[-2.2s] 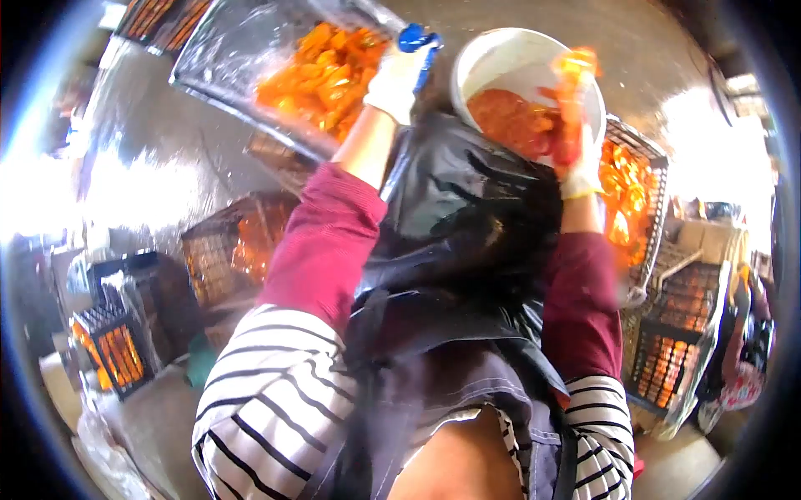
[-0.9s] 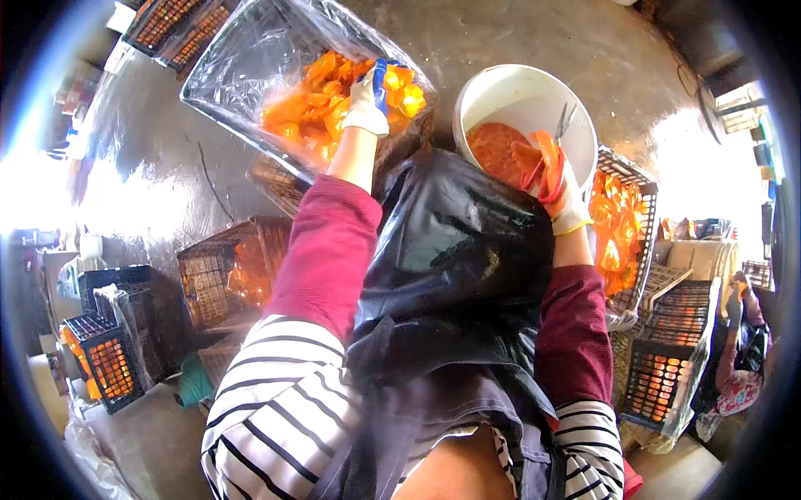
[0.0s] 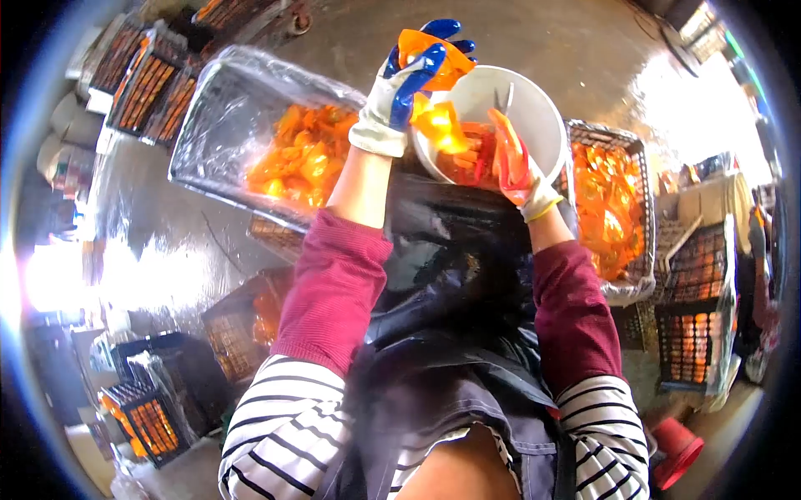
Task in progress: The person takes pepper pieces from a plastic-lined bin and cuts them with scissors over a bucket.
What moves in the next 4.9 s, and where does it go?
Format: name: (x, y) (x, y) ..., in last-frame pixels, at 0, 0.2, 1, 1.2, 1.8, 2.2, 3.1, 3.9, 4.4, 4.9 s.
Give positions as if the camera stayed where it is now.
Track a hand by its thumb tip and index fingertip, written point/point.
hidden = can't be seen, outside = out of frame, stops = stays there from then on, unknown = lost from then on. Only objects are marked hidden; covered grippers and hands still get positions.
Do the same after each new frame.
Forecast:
red-handled scissors: (503, 125) (505, 133) (521, 137) (515, 141) (512, 142) (519, 126) (507, 123) (487, 152) (486, 144) (493, 144)
bunch of orange pepper pieces: (434, 85) (477, 91) (342, 160) (250, 258) (262, 333) hidden hidden hidden hidden hidden
orange pepper piece: hidden hidden hidden hidden hidden hidden hidden (429, 92) (455, 95) (462, 101)
left hand: (437, 57)/(449, 31) (473, 55)/(486, 37) (284, 144)/(322, 125) (202, 269)/(220, 246) (281, 349)/(275, 343) (251, 245)/(236, 234) (351, 177)/(342, 176) (410, 79)/(424, 84) (440, 86)/(443, 87) (467, 108)/(460, 96)
right hand: (502, 120)/(469, 125) (513, 128)/(481, 123) (498, 127)/(496, 119) (498, 125)/(490, 130) (495, 127)/(491, 132) (511, 110)/(496, 112) (502, 109)/(488, 114) (470, 153)/(470, 145) (473, 144)/(474, 147) (481, 142)/(485, 138)

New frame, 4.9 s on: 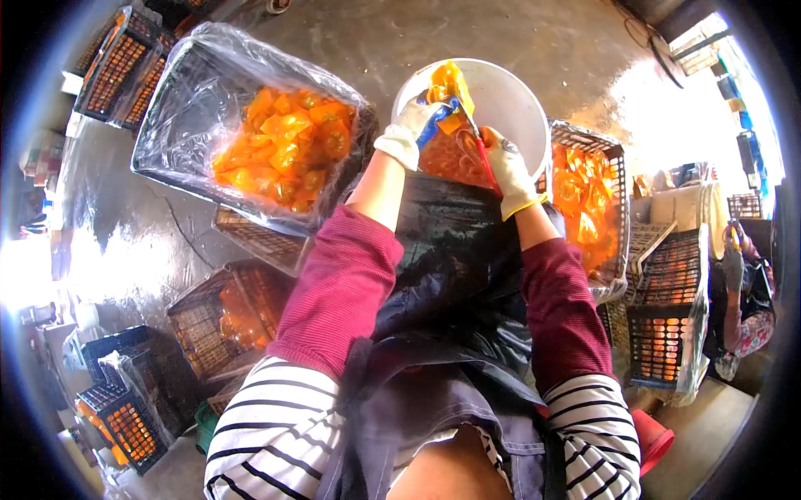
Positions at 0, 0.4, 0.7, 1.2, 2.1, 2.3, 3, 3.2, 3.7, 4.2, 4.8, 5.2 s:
red-handled scissors: (478, 142) (479, 140) (480, 139) (483, 142) (534, 146) (529, 147) (509, 134) (516, 149) (491, 149) (464, 140) (469, 133) (471, 137)
orange pepper piece: (451, 95) (457, 99) (455, 95) (469, 92) hidden hidden hidden hidden hidden hidden hidden hidden
orange pepper piece: hidden hidden hidden hidden hidden hidden (352, 90) (417, 98) (400, 90) (427, 87) (440, 82) (439, 84)
left hand: (456, 103)/(448, 90) (449, 98)/(444, 94) (452, 96)/(448, 96) (477, 109)/(467, 96) (300, 146)/(292, 113) (313, 150)/(306, 130) (345, 80)/(354, 71) (411, 81)/(424, 78) (396, 77)/(404, 81) (401, 66)/(421, 66) (445, 100)/(440, 90) (438, 111)/(433, 97)
right hand: (467, 140)/(469, 135) (467, 139)/(465, 137) (467, 139)/(462, 141) (471, 135)/(465, 138) (565, 129)/(540, 117) (557, 126)/(531, 118) (515, 127)/(504, 113) (514, 147)/(505, 136) (484, 140)/(481, 134) (454, 140)/(451, 130) (459, 137)/(464, 139) (460, 139)/(468, 142)

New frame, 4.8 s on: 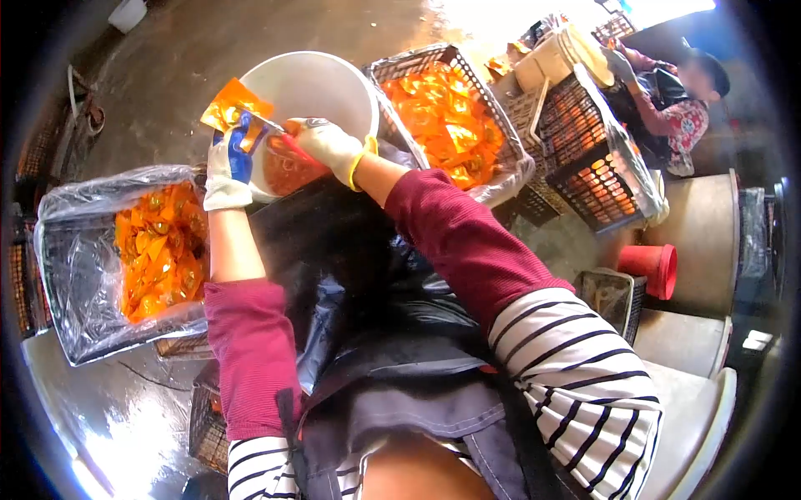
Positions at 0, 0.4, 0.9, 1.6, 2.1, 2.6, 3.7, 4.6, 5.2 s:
red-handled scissors: (282, 135) (285, 138) (297, 144) (282, 143) (304, 129) (338, 109) (321, 113) (292, 142) (290, 144)
orange pepper piece: (235, 107) (239, 109) (267, 110) (259, 111) (260, 106) (344, 42) hidden hidden hidden
orange pepper piece: hidden hidden hidden hidden hidden hidden (178, 163) (229, 139) (241, 121)
left hand: (248, 121)/(242, 114) (251, 133)/(242, 123) (269, 130)/(263, 122) (243, 119)/(241, 113) (256, 120)/(240, 109) (165, 260)/(163, 263) (168, 153)/(182, 151) (217, 128)/(231, 120) (235, 141)/(234, 144)
right hand: (274, 146)/(282, 142) (275, 148)/(287, 143) (285, 139)/(278, 135) (277, 148)/(277, 147) (299, 126)/(296, 118) (333, 78)/(319, 80) (304, 107)/(294, 110) (279, 148)/(281, 139) (281, 151)/(279, 140)

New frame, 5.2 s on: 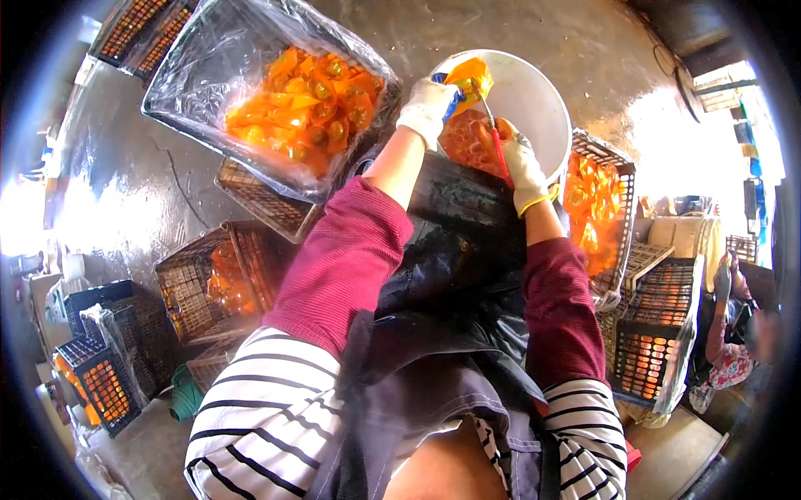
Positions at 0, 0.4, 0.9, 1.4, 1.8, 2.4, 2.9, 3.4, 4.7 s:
red-handled scissors: (494, 134) (490, 135) (496, 130) (492, 138) (499, 136) (571, 156) (557, 140) (542, 146) (486, 131)
orange pepper piece: (468, 81) (466, 92) (473, 81) (473, 90) (475, 81) (613, 170) hidden hidden hidden
orange pepper piece: hidden hidden hidden hidden hidden hidden (332, 118) (369, 86) (471, 84)
left hand: (452, 91)/(445, 91) (447, 88)/(440, 87) (461, 65)/(476, 69) (465, 91)/(467, 72) (487, 90)/(486, 82) (362, 81)/(353, 84) (337, 120)/(337, 127) (368, 79)/(368, 67) (454, 60)/(470, 61)
right hand: (485, 132)/(487, 123) (481, 135)/(484, 127) (480, 129)/(477, 127) (482, 137)/(483, 132) (489, 130)/(492, 125) (602, 151)/(577, 133) (573, 122)/(548, 109) (559, 118)/(533, 115) (469, 129)/(468, 125)

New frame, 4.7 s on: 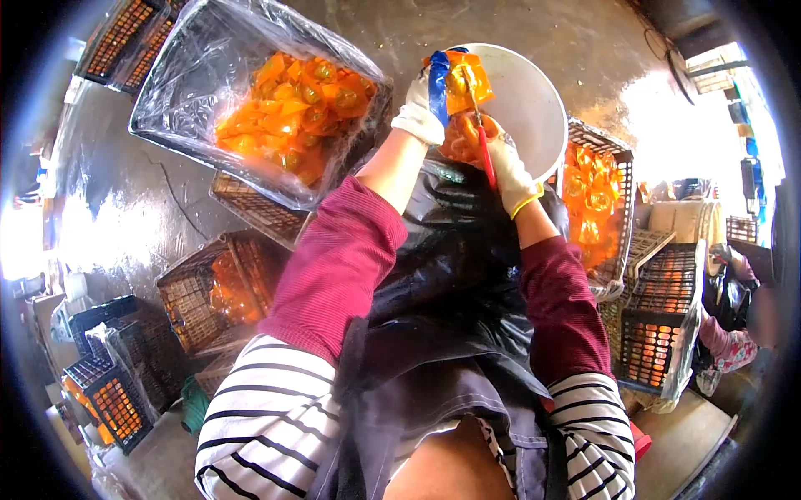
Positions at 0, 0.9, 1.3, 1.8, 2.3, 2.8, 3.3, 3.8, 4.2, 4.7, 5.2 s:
red-handled scissors: (481, 129) (486, 131) (493, 133) (495, 136) (518, 135) (544, 129) (531, 128) (515, 125) (484, 136) (486, 127) (489, 123)
orange pepper piece: (463, 81) (471, 94) (466, 92) (474, 85) (520, 73) hidden hidden hidden hidden hidden hidden
orange pepper piece: hidden hidden hidden hidden hidden hidden hidden (330, 113) (427, 50) (468, 69) (471, 74)
left hand: (444, 57)/(461, 57) (475, 98)/(463, 83) (471, 83)/(472, 74) (474, 83)/(472, 82) (446, 80)/(448, 58) (337, 128)/(324, 102) (361, 105)/(341, 80) (329, 101)/(334, 95) (410, 34)/(426, 30) (446, 49)/(465, 55) (452, 56)/(460, 58)
right hand: (463, 128)/(462, 122) (474, 129)/(474, 131) (477, 124)/(470, 123) (481, 122)/(467, 123) (520, 110)/(495, 111) (572, 114)/(538, 96) (550, 104)/(524, 97) (515, 104)/(494, 104) (470, 130)/(462, 122) (470, 128)/(466, 127) (474, 123)/(471, 119)

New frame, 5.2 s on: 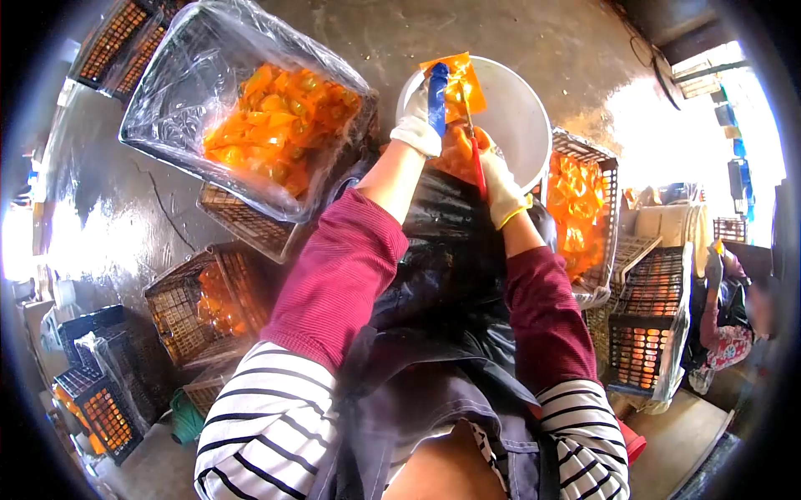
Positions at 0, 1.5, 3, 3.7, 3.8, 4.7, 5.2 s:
red-handled scissors: (473, 135) (482, 142) (521, 124) (509, 105) (509, 106) (487, 141) (479, 140)
orange pepper piece: (386, 150) (386, 150) (386, 150) (376, 128) (374, 125) (414, 77) (455, 82)
left hand: (437, 69)/(445, 71) (462, 87)/(457, 78) (344, 118)/(336, 93) (389, 152)/(387, 154) (376, 134)/(376, 137) (397, 61)/(409, 58) (442, 65)/(456, 65)
right hand: (458, 136)/(456, 131) (471, 136)/(469, 135) (536, 100)/(508, 97) (515, 90)/(492, 90) (515, 87)/(493, 89) (472, 143)/(466, 140) (466, 139)/(465, 129)

